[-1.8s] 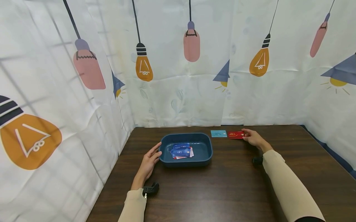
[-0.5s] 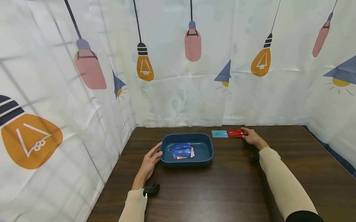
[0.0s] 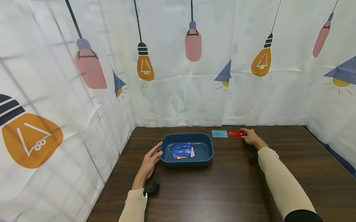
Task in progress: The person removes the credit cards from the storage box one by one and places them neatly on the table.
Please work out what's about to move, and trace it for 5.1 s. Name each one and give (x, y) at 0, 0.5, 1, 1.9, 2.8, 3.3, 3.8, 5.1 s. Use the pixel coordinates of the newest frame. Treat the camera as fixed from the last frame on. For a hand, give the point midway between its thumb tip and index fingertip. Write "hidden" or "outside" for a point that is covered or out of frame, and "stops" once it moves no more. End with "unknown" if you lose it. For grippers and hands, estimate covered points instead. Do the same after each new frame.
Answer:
right hand: (238, 133) (238, 133) (238, 133) (241, 131) (219, 129) (198, 138) (185, 141) (176, 145)

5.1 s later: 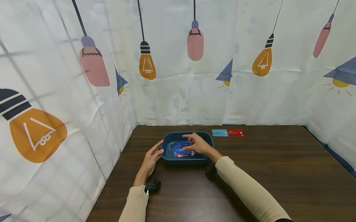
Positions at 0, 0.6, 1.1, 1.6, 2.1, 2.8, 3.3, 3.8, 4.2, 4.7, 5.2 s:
blue credit card: (183, 150) (183, 150) (183, 150) (183, 150) (183, 149) (182, 147) (182, 145) (183, 141) (188, 139) (196, 137) (206, 136)
right hand: (177, 144) (178, 148) (179, 150) (179, 150) (180, 150) (178, 149) (178, 146) (179, 143) (185, 140) (194, 138) (203, 137)

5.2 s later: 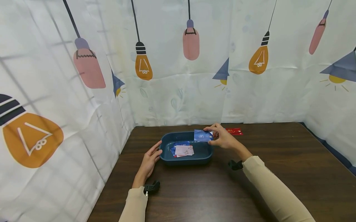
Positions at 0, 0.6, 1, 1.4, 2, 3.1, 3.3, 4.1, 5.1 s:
blue credit card: (204, 136) (211, 135) (216, 136) (221, 137) (223, 140) (220, 141) stops
right hand: (201, 137) (209, 136) (214, 137) (219, 138) stops

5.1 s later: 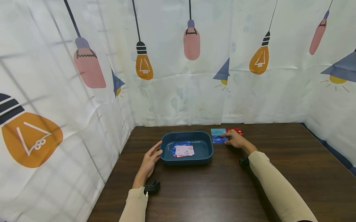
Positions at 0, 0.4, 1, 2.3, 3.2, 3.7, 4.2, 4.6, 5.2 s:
right hand: (219, 140) (219, 140) (219, 140) (192, 134) (179, 144) (178, 147) (179, 151) stops

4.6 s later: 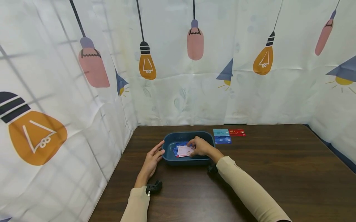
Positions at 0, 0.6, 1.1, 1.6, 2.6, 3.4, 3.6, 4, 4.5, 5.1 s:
pale pink credit card: (186, 150) (187, 151) (187, 150) (186, 148) (185, 148) (184, 143) (187, 142) (192, 140) (199, 139) (205, 139)
right hand: (183, 153) (183, 153) (183, 152) (182, 150) (183, 147) (182, 144) (184, 143) (190, 141) (198, 140) (204, 142)

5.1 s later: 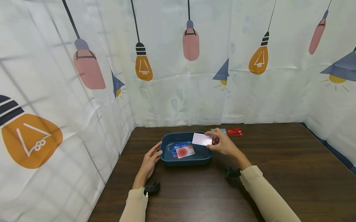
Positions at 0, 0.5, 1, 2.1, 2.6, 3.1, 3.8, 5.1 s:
pale pink credit card: (202, 139) (206, 140) (210, 140) (218, 139) (223, 138) (229, 140) (237, 142) (241, 145)
right hand: (201, 142) (205, 142) (209, 142) (217, 141) (223, 140) (229, 141) (236, 144) (240, 146)

